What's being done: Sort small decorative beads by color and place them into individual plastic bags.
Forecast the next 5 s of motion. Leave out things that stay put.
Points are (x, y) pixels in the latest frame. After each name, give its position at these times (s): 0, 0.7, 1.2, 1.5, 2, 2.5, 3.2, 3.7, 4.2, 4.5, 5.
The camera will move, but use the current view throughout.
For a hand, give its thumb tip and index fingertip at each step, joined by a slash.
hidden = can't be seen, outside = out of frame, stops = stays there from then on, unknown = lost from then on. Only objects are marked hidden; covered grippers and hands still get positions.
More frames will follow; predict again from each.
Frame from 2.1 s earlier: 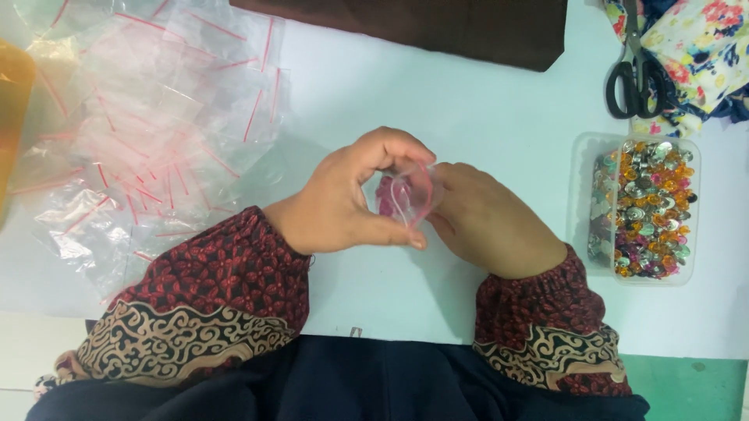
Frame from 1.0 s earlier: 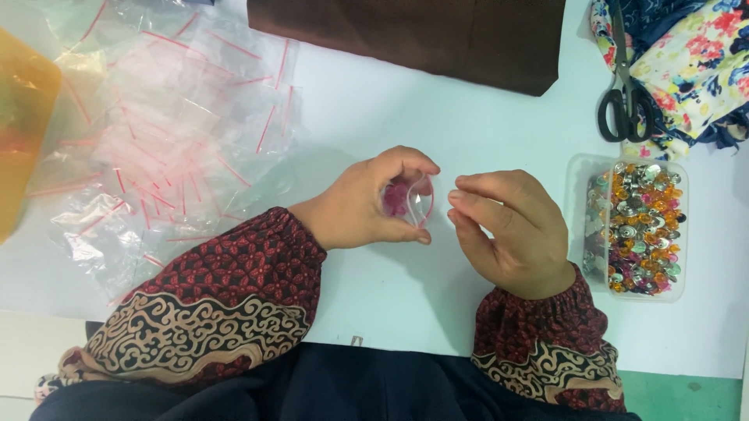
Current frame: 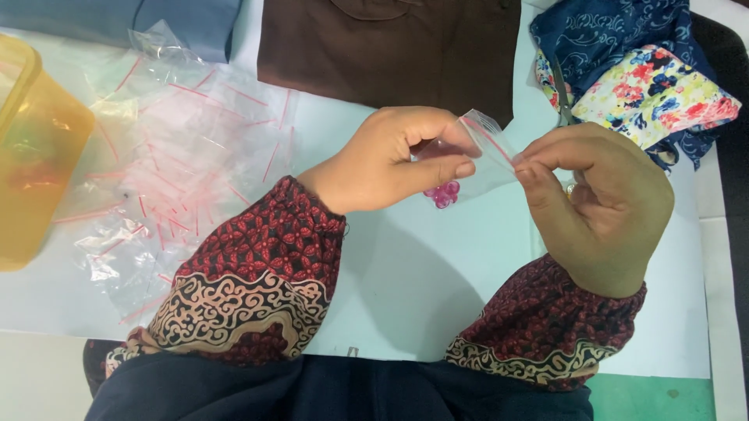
small zip bag of pink beads: (470, 161) (467, 132) (483, 137) (498, 127) (499, 136) (469, 155) (482, 149) (471, 161) (456, 160) (459, 158) (472, 146)
left hand: (471, 168)/(469, 165) (458, 124)/(455, 145) (460, 129)/(438, 141) (463, 153)/(445, 156) (454, 145)/(442, 149) (461, 160)/(444, 162) (464, 149)/(466, 141) (452, 149)/(443, 163) (445, 136)/(450, 124) (442, 124)/(445, 124) (456, 146)/(454, 158)
right hand: (527, 156)/(525, 168) (473, 163)/(469, 162) (480, 156)/(480, 159) (491, 151)/(490, 152) (496, 150)/(502, 163) (481, 158)/(477, 154) (486, 153)/(481, 149) (495, 152)/(494, 162) (511, 149)/(520, 150) (510, 145)/(514, 156) (511, 143)/(518, 128)

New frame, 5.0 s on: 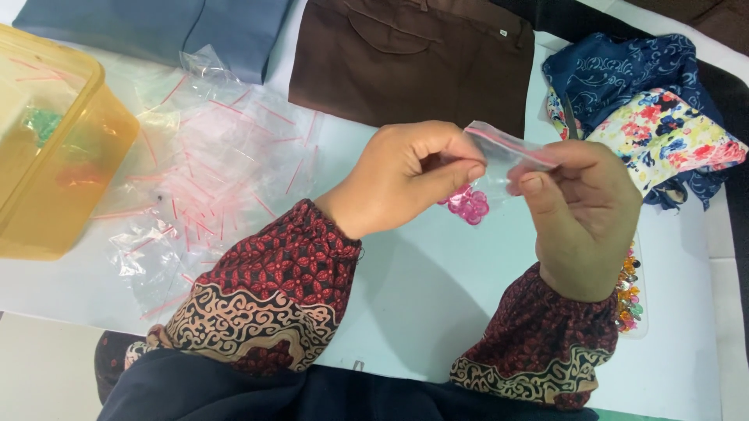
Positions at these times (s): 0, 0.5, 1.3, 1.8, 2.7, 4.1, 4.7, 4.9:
small zip bag of pink beads: (491, 171) (511, 145) (515, 128) (512, 132) (499, 144) (482, 178) (481, 181) (485, 184)
left hand: (476, 170)/(474, 180) (481, 181)/(483, 156) (473, 175)/(478, 148) (462, 173)/(472, 144) (469, 162)/(476, 165) (455, 164)/(483, 160) (454, 167)/(488, 158) (440, 166)/(480, 156)
right hand: (527, 170)/(535, 157) (509, 166)/(507, 179) (485, 180)/(486, 178) (485, 182)/(489, 184) (494, 169)/(498, 178) (498, 168)/(490, 158) (497, 166)/(493, 155) (504, 170)/(503, 165)

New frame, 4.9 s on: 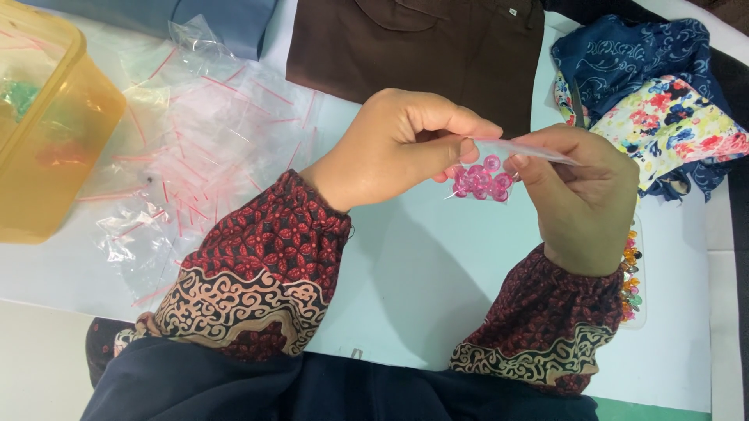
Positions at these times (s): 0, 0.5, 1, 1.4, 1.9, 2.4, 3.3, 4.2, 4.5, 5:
small zip bag of pink beads: (496, 168) (484, 159) (484, 152) (482, 156) (460, 175) (235, 228) (43, 83) hidden hidden hidden
left hand: (450, 148)/(494, 137) (478, 135)/(491, 127) (474, 130)/(482, 141) (477, 129)/(482, 130) (436, 173)/(443, 167) (184, 234)/(187, 227) unknown
right hand: (517, 153)/(515, 148) (513, 151)/(518, 147) (542, 140)/(540, 137) (537, 140)/(532, 146) (525, 159)/(527, 160) (311, 185)/(309, 192) (67, 41)/(76, 39) (425, 290)/(432, 292) (546, 278)/(543, 271) (707, 264)/(695, 256)

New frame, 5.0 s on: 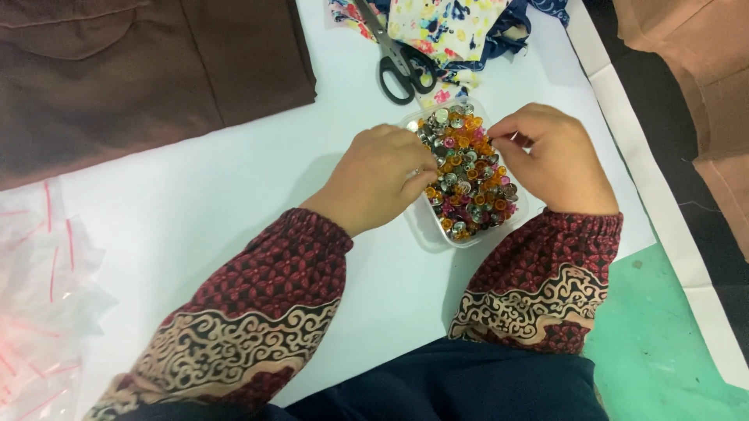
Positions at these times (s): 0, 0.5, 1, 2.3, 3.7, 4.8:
round silver button bead: hidden hidden (452, 164) (263, 252) (261, 247) hidden
left hand: (435, 180)/(433, 179) (435, 184)/(435, 170) (434, 179)/(438, 159) (249, 259)/(255, 249) (233, 247)/(241, 241) (445, 145)/(440, 148)
right hand: (498, 137)/(486, 133) (468, 159)/(462, 148) (456, 166)/(450, 155) (269, 260)/(259, 260) (262, 253)/(260, 248) (444, 188)/(449, 174)

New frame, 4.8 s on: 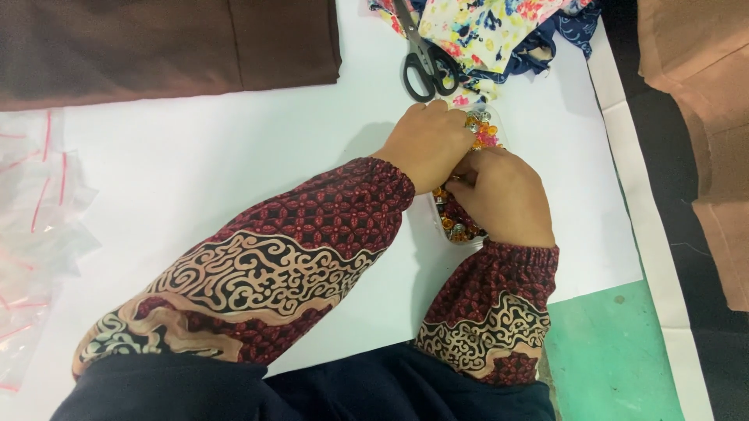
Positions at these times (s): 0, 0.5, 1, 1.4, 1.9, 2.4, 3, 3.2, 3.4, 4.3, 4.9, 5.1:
round silver button bead: hidden hidden hidden hidden hidden hidden hidden hidden hidden (465, 126) (213, 200) (229, 196)
left hand: (458, 145)/(453, 147) (451, 146)/(449, 151) (424, 162)/(430, 160) (234, 223)/(241, 209) (232, 226)/(236, 212) (256, 220)/(260, 209) (438, 155)/(433, 158) (433, 152)/(430, 157) (432, 155)/(428, 163) (433, 150)/(432, 157) (200, 203)/(207, 202) (211, 207)/(218, 206)
right hand: (451, 186)/(458, 173) (455, 181)/(460, 173) (467, 146)/(460, 137) (286, 208)/(273, 209) (268, 211)/(259, 212) (376, 171)/(367, 165) (449, 149)/(449, 142) (449, 149)/(452, 150) (449, 151)/(453, 153) (464, 127)/(464, 123) (220, 202)/(211, 198) (228, 199)/(227, 193)

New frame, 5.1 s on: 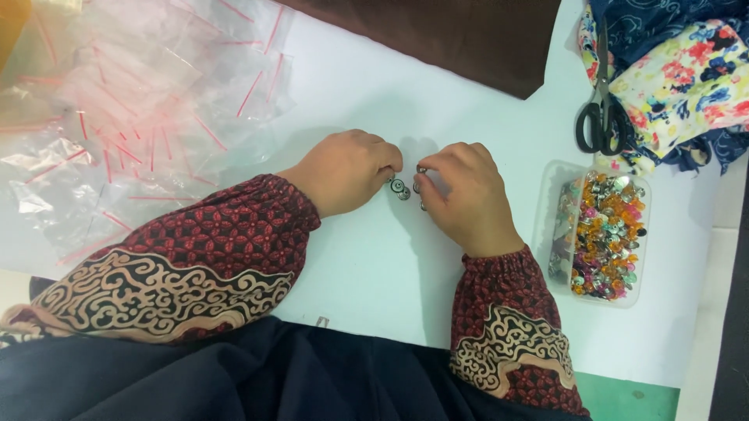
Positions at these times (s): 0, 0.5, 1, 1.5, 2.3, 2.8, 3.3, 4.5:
round silver button bead: hidden hidden hidden hidden hidden hidden (436, 184) (399, 169)
round silver button bead: hidden hidden hidden hidden hidden (654, 227) (482, 208) (427, 175)
left hand: (388, 168)/(390, 169) (409, 176)/(410, 173) (598, 221)/(588, 224) (596, 182)/(596, 192) (607, 202)/(605, 203) (637, 204)/(630, 214) (429, 176)/(435, 182) (381, 166)/(392, 161)
right hand: (420, 172)/(420, 166) (450, 190)/(449, 174) (653, 242)/(646, 229) (623, 244)/(618, 227) (621, 246)/(614, 232) (656, 236)/(653, 232) (488, 204)/(491, 206) (438, 208)/(430, 174)

